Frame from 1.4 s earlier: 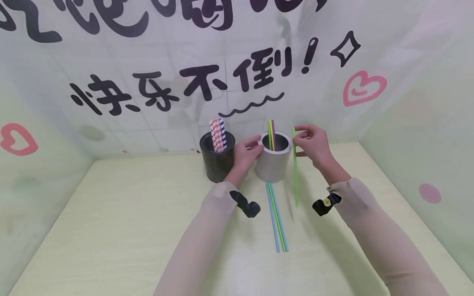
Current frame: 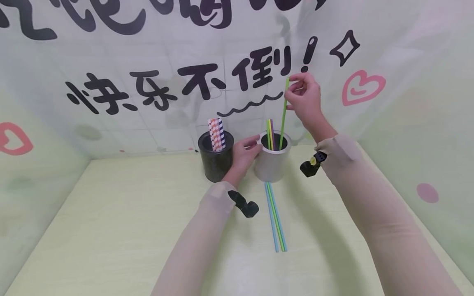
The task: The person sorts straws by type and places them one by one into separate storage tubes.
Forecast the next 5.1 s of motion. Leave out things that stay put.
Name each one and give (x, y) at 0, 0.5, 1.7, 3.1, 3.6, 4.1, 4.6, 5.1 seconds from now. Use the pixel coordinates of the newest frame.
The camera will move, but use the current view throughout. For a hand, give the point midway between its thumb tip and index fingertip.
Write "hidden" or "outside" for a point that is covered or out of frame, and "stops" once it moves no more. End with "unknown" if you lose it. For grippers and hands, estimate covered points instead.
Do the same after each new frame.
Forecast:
green plastic straw: (284, 116) (280, 133) (273, 136) stops
right hand: (281, 87) (275, 116) (269, 124) (269, 177) (267, 187) stops

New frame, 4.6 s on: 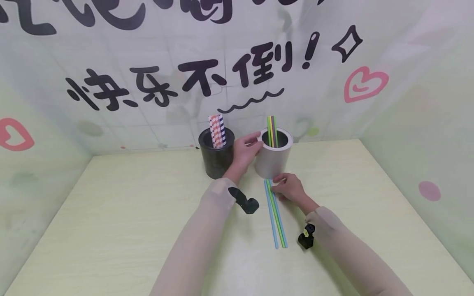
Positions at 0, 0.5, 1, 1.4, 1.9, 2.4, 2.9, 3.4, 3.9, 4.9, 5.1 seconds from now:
blue plastic straw: (279, 214) (279, 214) (281, 213) (284, 213) (288, 202) (298, 182) (295, 152) (291, 115) (287, 109) (280, 133) (279, 132)
right hand: (266, 185) (265, 185) (265, 186) (267, 183) (276, 171) (290, 151) (288, 121) (285, 83) (284, 79) (274, 121) (273, 123)

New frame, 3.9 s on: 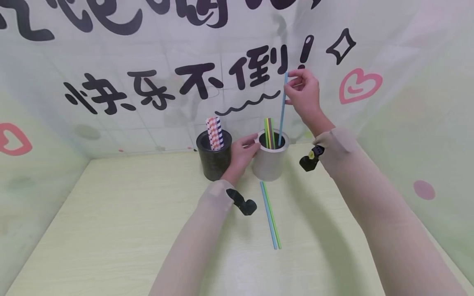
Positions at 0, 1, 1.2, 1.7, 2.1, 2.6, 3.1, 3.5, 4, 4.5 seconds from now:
blue plastic straw: (283, 111) (276, 134) stops
right hand: (279, 81) (270, 123) (270, 124) (269, 122) (271, 128) (274, 149) (270, 171) (262, 184) (259, 186) (259, 187)

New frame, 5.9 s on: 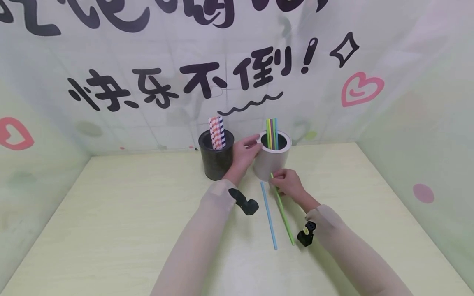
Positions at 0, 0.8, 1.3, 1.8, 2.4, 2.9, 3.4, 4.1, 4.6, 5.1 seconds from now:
green plastic straw: (282, 209) (289, 189) (292, 153) (296, 109) (284, 123) (282, 132) (280, 134) stops
right hand: (266, 179) (280, 159) (289, 123) (295, 79) (280, 99) (277, 119) (275, 126) (277, 126) (281, 139) (280, 162)

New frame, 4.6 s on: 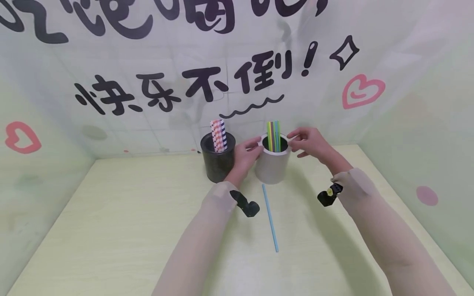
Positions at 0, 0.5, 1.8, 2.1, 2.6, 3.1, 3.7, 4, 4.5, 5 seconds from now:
blue plastic straw: (270, 218) (270, 218) (270, 218) (271, 217) (272, 218) (275, 219) (279, 212) (280, 202) (288, 181) (295, 141)
right hand: (282, 141) (281, 164) (259, 188) (259, 189) (259, 190) (260, 190) (265, 180) (269, 170) (279, 149) (289, 109)

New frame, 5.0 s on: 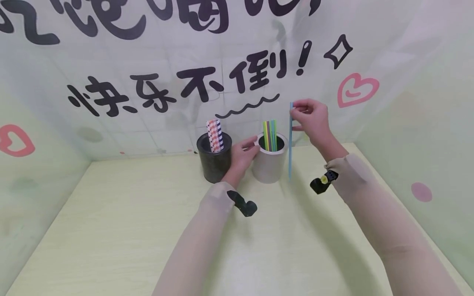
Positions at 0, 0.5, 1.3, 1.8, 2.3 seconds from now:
blue plastic straw: (290, 140) (289, 109) (285, 112) (283, 120) hidden
right hand: (284, 109) (286, 77) (280, 80) (278, 92) unknown

